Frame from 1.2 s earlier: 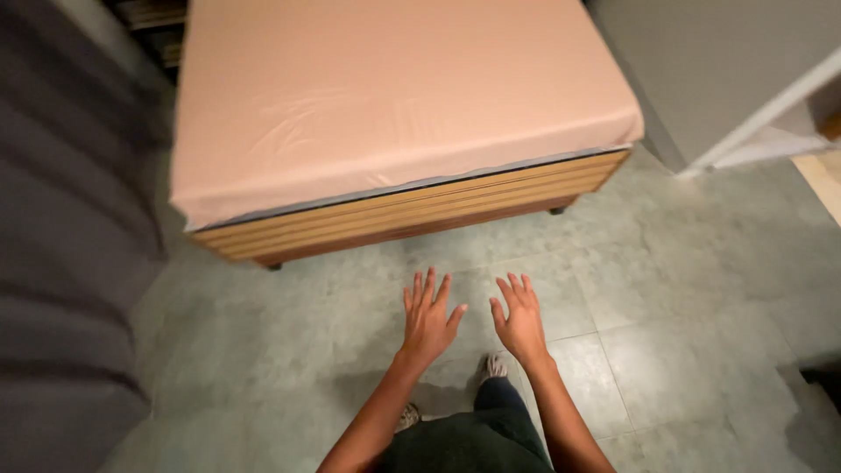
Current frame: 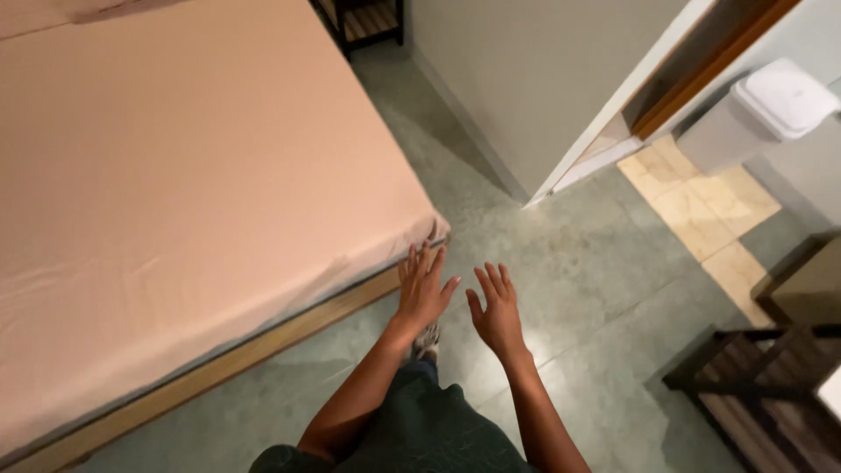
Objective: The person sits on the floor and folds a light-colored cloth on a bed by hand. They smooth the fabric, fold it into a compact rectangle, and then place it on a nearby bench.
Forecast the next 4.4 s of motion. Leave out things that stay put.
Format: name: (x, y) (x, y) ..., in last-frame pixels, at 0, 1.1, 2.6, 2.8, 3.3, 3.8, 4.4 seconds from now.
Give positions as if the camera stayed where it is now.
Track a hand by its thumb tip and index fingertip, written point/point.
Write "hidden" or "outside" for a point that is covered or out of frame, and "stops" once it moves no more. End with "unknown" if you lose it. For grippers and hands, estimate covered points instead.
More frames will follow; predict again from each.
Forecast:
pink pillow: (112, 7) (112, 7) (112, 7) (112, 7) (112, 7) (169, 39) (171, 11)
left hand: (458, 280)/(443, 249) (457, 136)/(436, 122) outside outside outside (211, 10)/(219, 44) outside
right hand: (468, 292)/(476, 269) (477, 126)/(474, 108) outside outside outside outside outside

